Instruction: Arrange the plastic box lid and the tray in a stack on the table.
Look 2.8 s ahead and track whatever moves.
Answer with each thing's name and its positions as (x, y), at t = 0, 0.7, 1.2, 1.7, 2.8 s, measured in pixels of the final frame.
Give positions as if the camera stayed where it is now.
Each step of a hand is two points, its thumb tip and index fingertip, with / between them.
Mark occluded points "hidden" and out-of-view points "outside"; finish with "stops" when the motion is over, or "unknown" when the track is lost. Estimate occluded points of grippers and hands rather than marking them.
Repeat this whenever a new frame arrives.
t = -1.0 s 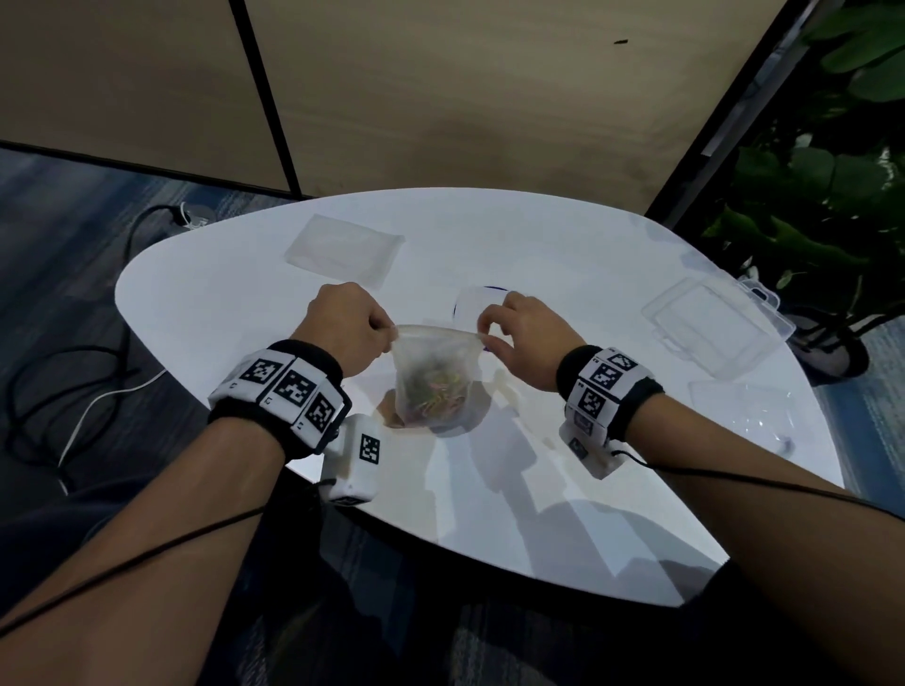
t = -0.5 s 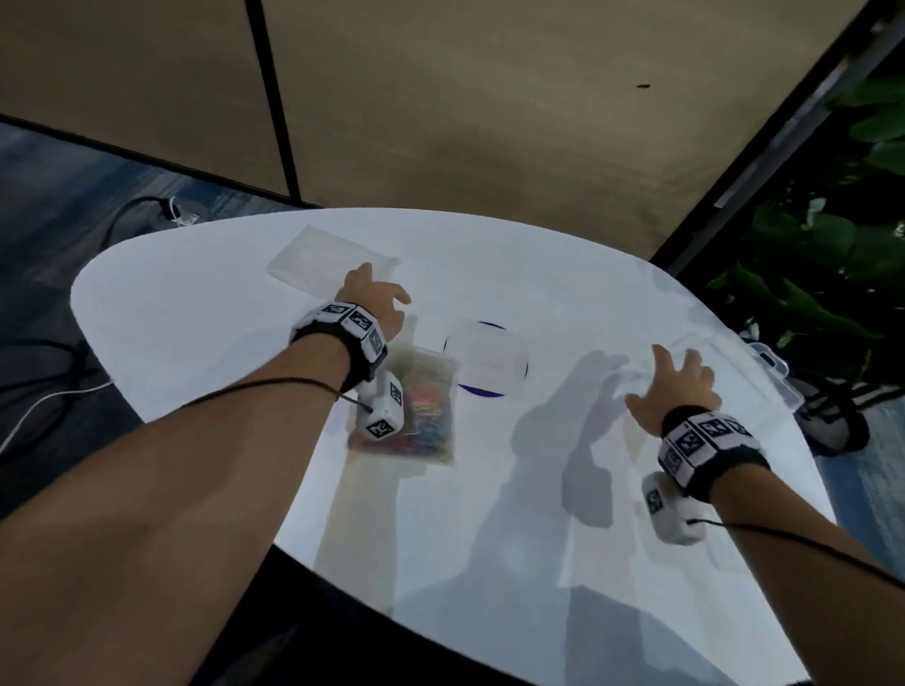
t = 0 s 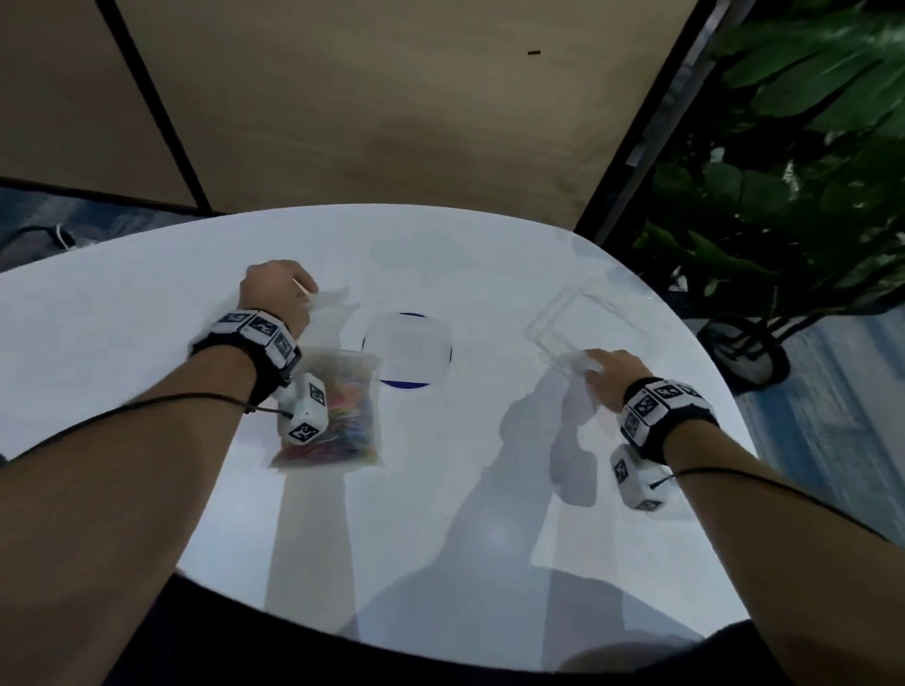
empty translucent plastic bag: (310, 306) (519, 372) (528, 409) (516, 415) hidden
clear plastic box lid: (587, 330) (523, 417) (526, 401) (526, 401) hidden
clear plastic tray with round recess: (688, 451) (688, 451) (688, 451) (668, 435) (499, 400)
left hand: (296, 305)/(313, 294) (488, 382)/(520, 360) (500, 397)/(515, 366) (483, 406)/(505, 376) (435, 407)/(427, 395)
right hand: (592, 370)/(589, 353) (594, 401)/(564, 399) (650, 445)/(723, 428) (671, 437)/(712, 448) (535, 393)/(564, 368)

